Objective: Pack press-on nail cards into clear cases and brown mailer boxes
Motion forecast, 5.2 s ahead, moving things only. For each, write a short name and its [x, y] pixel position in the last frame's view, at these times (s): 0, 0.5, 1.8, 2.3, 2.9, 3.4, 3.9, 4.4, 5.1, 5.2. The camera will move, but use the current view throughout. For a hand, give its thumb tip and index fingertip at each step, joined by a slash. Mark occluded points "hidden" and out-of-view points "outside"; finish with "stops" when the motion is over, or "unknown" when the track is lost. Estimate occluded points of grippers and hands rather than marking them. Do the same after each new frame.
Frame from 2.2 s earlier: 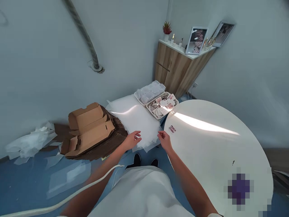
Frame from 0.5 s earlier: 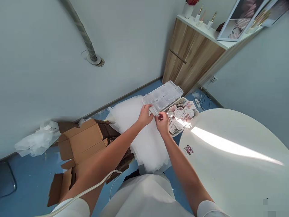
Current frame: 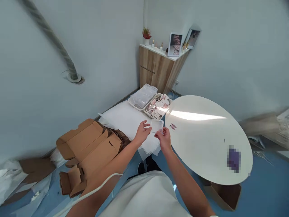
clear plastic hinged case: [157, 127] [187, 161] [221, 155] [220, 152] [197, 141] [195, 142] [209, 148] [216, 152] [214, 151] [213, 150]
left hand: [152, 127]/[148, 121] [181, 161]/[178, 157] [215, 152]/[210, 149] [221, 154]/[218, 151] [193, 141]/[193, 140] [190, 144]/[191, 139] [204, 153]/[203, 140] [211, 158]/[211, 145] [211, 158]/[208, 144] [209, 158]/[207, 144]
right hand: [159, 131]/[161, 129] [188, 169]/[190, 167] [226, 158]/[222, 157] [217, 154]/[217, 152] [208, 152]/[206, 146] [196, 149]/[198, 143] [208, 157]/[213, 147] [215, 162]/[217, 150] [221, 152]/[215, 149] [219, 149]/[213, 148]

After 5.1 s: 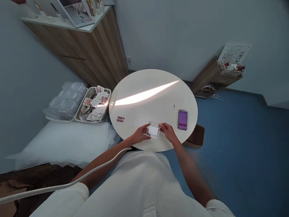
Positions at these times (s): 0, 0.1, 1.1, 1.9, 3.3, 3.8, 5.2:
press-on nail card: [121, 119] [121, 119] [121, 119] [121, 119] [120, 121] [119, 121] [151, 133]
left hand: [151, 139]/[151, 124] [152, 139]/[151, 124] [151, 140]/[150, 132] [151, 142]/[151, 132] [117, 125]/[120, 117] [116, 126]/[119, 116] [147, 139]/[148, 128]
right hand: [160, 128]/[158, 125] [160, 124]/[158, 124] [158, 134]/[160, 129] [159, 136]/[159, 132] [124, 126]/[125, 118] [124, 125]/[125, 118] [153, 140]/[155, 130]

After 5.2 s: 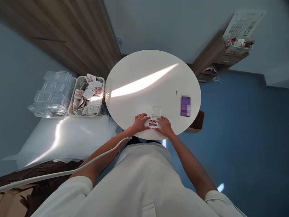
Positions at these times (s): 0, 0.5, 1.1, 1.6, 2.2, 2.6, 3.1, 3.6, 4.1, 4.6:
clear plastic hinged case: [156, 116] [156, 116] [157, 117] [156, 118] [160, 121] [157, 123] [154, 127] [156, 131] [154, 125] [157, 122]
press-on nail card: [154, 122] [157, 121] [157, 121] [156, 121] [160, 124] [158, 127] [154, 132] [156, 132] [155, 126] [157, 122]
left hand: [150, 129]/[151, 118] [152, 127]/[153, 117] [152, 127]/[153, 116] [152, 124]/[152, 119] [155, 124]/[154, 120] [152, 129]/[150, 121] [147, 131]/[148, 125] [147, 129]/[149, 125] [150, 128]/[150, 121] [153, 125]/[153, 124]
right hand: [157, 129]/[158, 119] [160, 126]/[159, 117] [160, 127]/[160, 116] [160, 124]/[161, 117] [164, 124]/[164, 118] [164, 119]/[160, 118] [161, 124]/[159, 119] [163, 128]/[159, 125] [160, 126]/[160, 121] [163, 123]/[162, 119]

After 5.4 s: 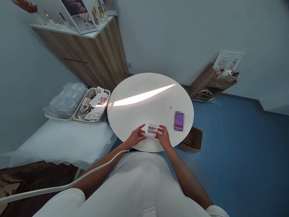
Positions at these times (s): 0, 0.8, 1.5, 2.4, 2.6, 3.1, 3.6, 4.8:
clear plastic hinged case: [152, 130] [129, 131] [117, 123] stops
press-on nail card: [152, 130] [129, 131] [117, 124] stops
left hand: [147, 138]/[145, 125] [126, 137]/[125, 128] [113, 130]/[113, 123] [113, 129]/[113, 122] [112, 129]/[110, 123] [106, 144]/[105, 139] [81, 166]/[82, 156] [75, 140]/[76, 142]
right hand: [156, 132]/[159, 126] [133, 137]/[131, 130] [121, 129]/[119, 123] [119, 130]/[119, 122] [120, 132]/[120, 123] [119, 141]/[118, 140] [102, 151]/[103, 149] [81, 138]/[78, 125]

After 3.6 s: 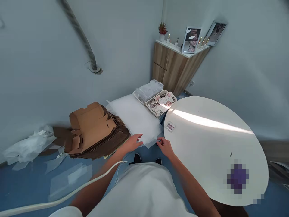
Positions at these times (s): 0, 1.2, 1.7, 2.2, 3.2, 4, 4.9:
white foam wrapping sheet: [136, 119] [136, 119] [133, 115] [133, 116] [155, 136] [197, 146] [196, 145]
left hand: [142, 142]/[142, 135] [141, 120]/[137, 120] [140, 120]/[137, 120] [140, 124]/[137, 122] [162, 142]/[153, 131] [187, 145]/[187, 134] [186, 158]/[190, 147]
right hand: [157, 142]/[156, 141] [141, 119]/[144, 110] [144, 115]/[142, 116] [145, 115]/[144, 113] [180, 143]/[173, 136] [203, 166]/[210, 159] [195, 171]/[201, 160]

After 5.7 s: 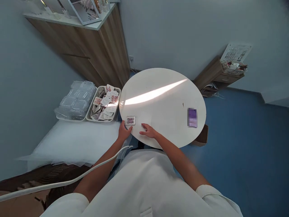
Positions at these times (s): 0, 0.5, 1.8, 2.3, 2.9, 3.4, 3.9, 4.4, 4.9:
clear plastic hinged case: [131, 121] [133, 121] [174, 127] [172, 135] [172, 135] [172, 135] [169, 137] [169, 143] [169, 137]
press-on nail card: [131, 121] [133, 122] [174, 128] [172, 135] [172, 135] [172, 135] [169, 137] hidden hidden
left hand: [132, 127]/[124, 120] [133, 127]/[130, 121] [160, 137]/[159, 129] [155, 145]/[156, 137] [153, 142]/[155, 143] [153, 136]/[153, 135] [158, 141]/[162, 138] [160, 147]/[162, 141] [161, 136]/[160, 135]
right hand: [140, 133]/[141, 123] [135, 129]/[136, 122] [168, 138]/[166, 131] [168, 139]/[167, 140] [171, 150]/[170, 144] [173, 139]/[172, 138] [167, 143]/[166, 139] [164, 148]/[165, 143] [166, 135]/[166, 135]

